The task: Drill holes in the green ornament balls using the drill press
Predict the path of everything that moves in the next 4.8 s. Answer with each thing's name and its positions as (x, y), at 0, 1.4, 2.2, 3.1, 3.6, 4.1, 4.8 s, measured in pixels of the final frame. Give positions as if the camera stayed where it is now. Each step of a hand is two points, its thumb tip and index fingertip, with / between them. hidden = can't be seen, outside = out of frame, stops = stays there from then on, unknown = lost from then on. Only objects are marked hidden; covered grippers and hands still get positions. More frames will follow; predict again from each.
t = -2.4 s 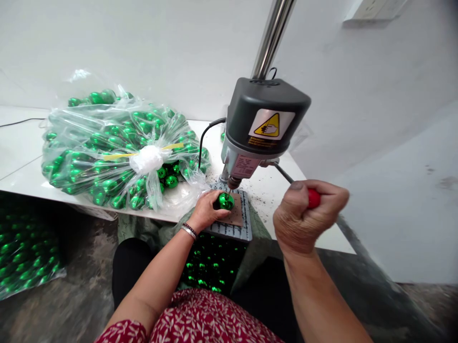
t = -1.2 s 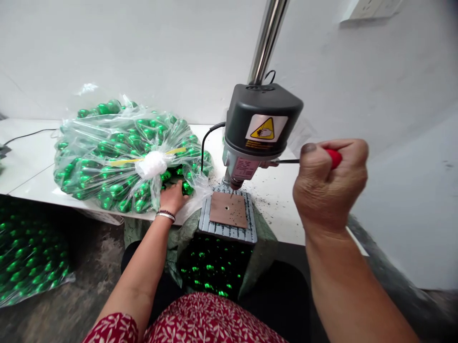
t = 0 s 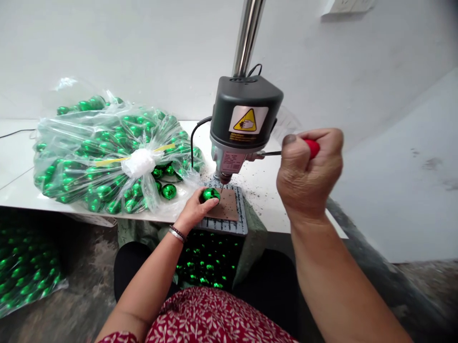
drill press lever with red knob: (310, 148) (306, 164) (288, 190) (310, 126) (308, 132) (305, 134) (306, 140)
shiny green ornament ball: (210, 196) (221, 198) (220, 197) (218, 213) hidden hidden hidden
shiny green ornament ball: (169, 191) (169, 191) (169, 191) (169, 191) (161, 197) (164, 196) (211, 202)
left hand: (216, 199)/(212, 191) (225, 207)/(219, 191) (225, 206)/(219, 192) (221, 226)/(219, 202) (169, 193)/(165, 183) (178, 189)/(174, 179) (216, 201)/(210, 185)
right hand: (291, 137)/(294, 143) (284, 152)/(290, 160) (272, 184)/(275, 186) (289, 115)/(295, 126) (287, 124)/(294, 131) (285, 124)/(294, 132) (289, 126)/(293, 137)

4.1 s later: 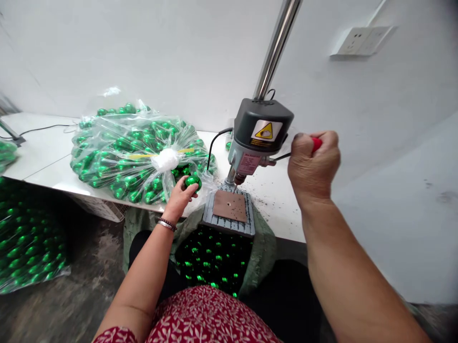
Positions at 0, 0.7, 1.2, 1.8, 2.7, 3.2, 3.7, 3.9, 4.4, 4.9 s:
drill press lever with red knob: (314, 144) (315, 149) (318, 148) (316, 164) (296, 191) (320, 142) stops
shiny green ornament ball: (192, 183) (223, 196) (227, 198) (231, 200) (232, 200) (228, 210) hidden hidden hidden hidden
shiny green ornament ball: hidden hidden hidden hidden hidden hidden hidden hidden (197, 179) (218, 198)
left hand: (197, 184)/(192, 177) (230, 200)/(224, 186) (233, 203)/(229, 190) (234, 206)/(233, 191) (235, 208)/(233, 193) (231, 219)/(231, 200) (190, 175)/(189, 169) (191, 175)/(188, 166) (199, 177)/(195, 174) (214, 191)/(216, 194)
right hand: (298, 136)/(305, 142) (302, 136)/(304, 146) (306, 134)/(305, 146) (301, 154)/(304, 161) (283, 183)/(286, 186) (301, 130)/(305, 139) (301, 132)/(304, 141) (303, 133)/(307, 141) stops

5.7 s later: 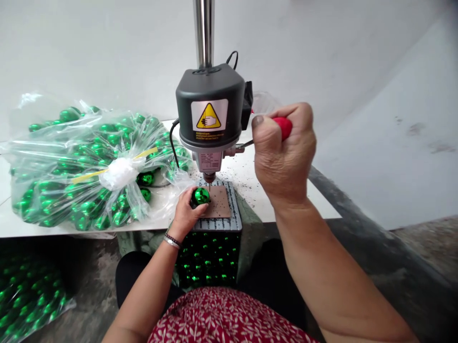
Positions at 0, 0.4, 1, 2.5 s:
drill press lever with red knob: (281, 128) (283, 128) (280, 125) (282, 172)
left hand: (205, 205)/(199, 188) (209, 206)/(207, 188) (208, 195)/(205, 187) (215, 205)/(210, 189)
right hand: (262, 115)/(262, 126) (264, 118)/(259, 123) (260, 113)/(264, 127) (254, 163)/(260, 170)

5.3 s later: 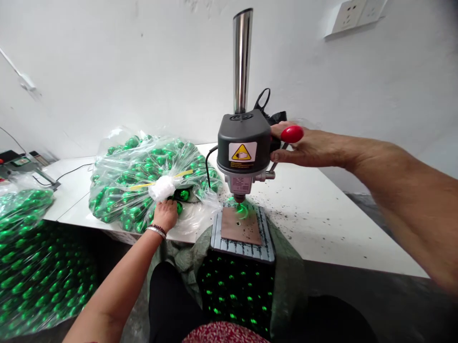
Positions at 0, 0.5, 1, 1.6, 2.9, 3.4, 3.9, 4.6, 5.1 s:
shiny green ornament ball: (243, 210) (243, 210) (243, 210) (243, 210) (256, 255) hidden hidden hidden hidden
shiny green ornament ball: (177, 207) (183, 205) (178, 210) (209, 265) (218, 296) (216, 261) (226, 223) (235, 214) (239, 219)
left hand: (175, 210)/(175, 208) (184, 212)/(181, 200) (169, 205)/(185, 206) (205, 268)/(211, 261) (215, 285)/(219, 291) (214, 262)/(216, 249) (232, 228)/(229, 218) (239, 219)/(234, 208) (244, 227)/(241, 212)

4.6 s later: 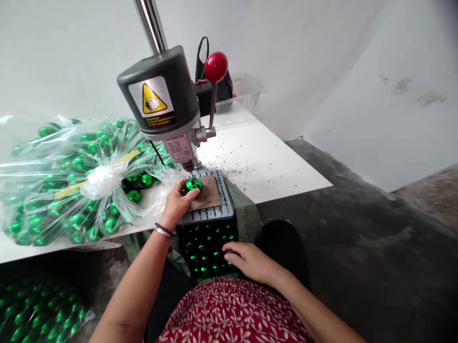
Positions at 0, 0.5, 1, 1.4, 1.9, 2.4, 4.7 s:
drill press lever with red knob: (216, 67) (216, 67) (216, 67) (216, 67) (216, 67) (216, 67) (214, 76)
left hand: (198, 189)/(192, 180) (204, 195)/(199, 182) (196, 199)/(195, 178) (191, 189)/(193, 178) (194, 191)/(197, 182) (193, 199)/(194, 185) (204, 197)/(201, 183)
right hand: (226, 254)/(220, 254) (224, 240)/(222, 247) (199, 191)/(192, 181) (197, 185)/(195, 179) (200, 187)/(195, 185) (199, 195)/(194, 183) (199, 50)/(213, 85)

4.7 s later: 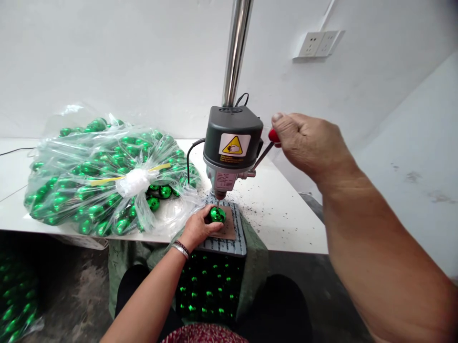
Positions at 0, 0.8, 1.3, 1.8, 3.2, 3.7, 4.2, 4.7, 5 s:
drill press lever with red knob: (276, 135) (287, 157) (283, 184) (276, 203) (290, 156) stops
shiny green ornament ball: (153, 203) (153, 203) (153, 203) (153, 203) hidden (197, 219) (207, 216) (212, 214) (213, 213)
left hand: (221, 225)/(219, 210) (220, 224)/(218, 208) (220, 225)/(218, 209) (220, 225)/(218, 208) (155, 204)/(156, 194) (195, 223)/(197, 209) (208, 215)/(206, 211) (218, 217)/(215, 207) (219, 217)/(214, 205)
right hand: (273, 117)/(273, 141) (274, 150)/(278, 166) (270, 174)/(271, 181) (266, 192)/(268, 195) (279, 147)/(276, 156) (276, 146)/(277, 155) (275, 145)/(275, 153) (275, 145)/(277, 155) (275, 147)/(281, 157)

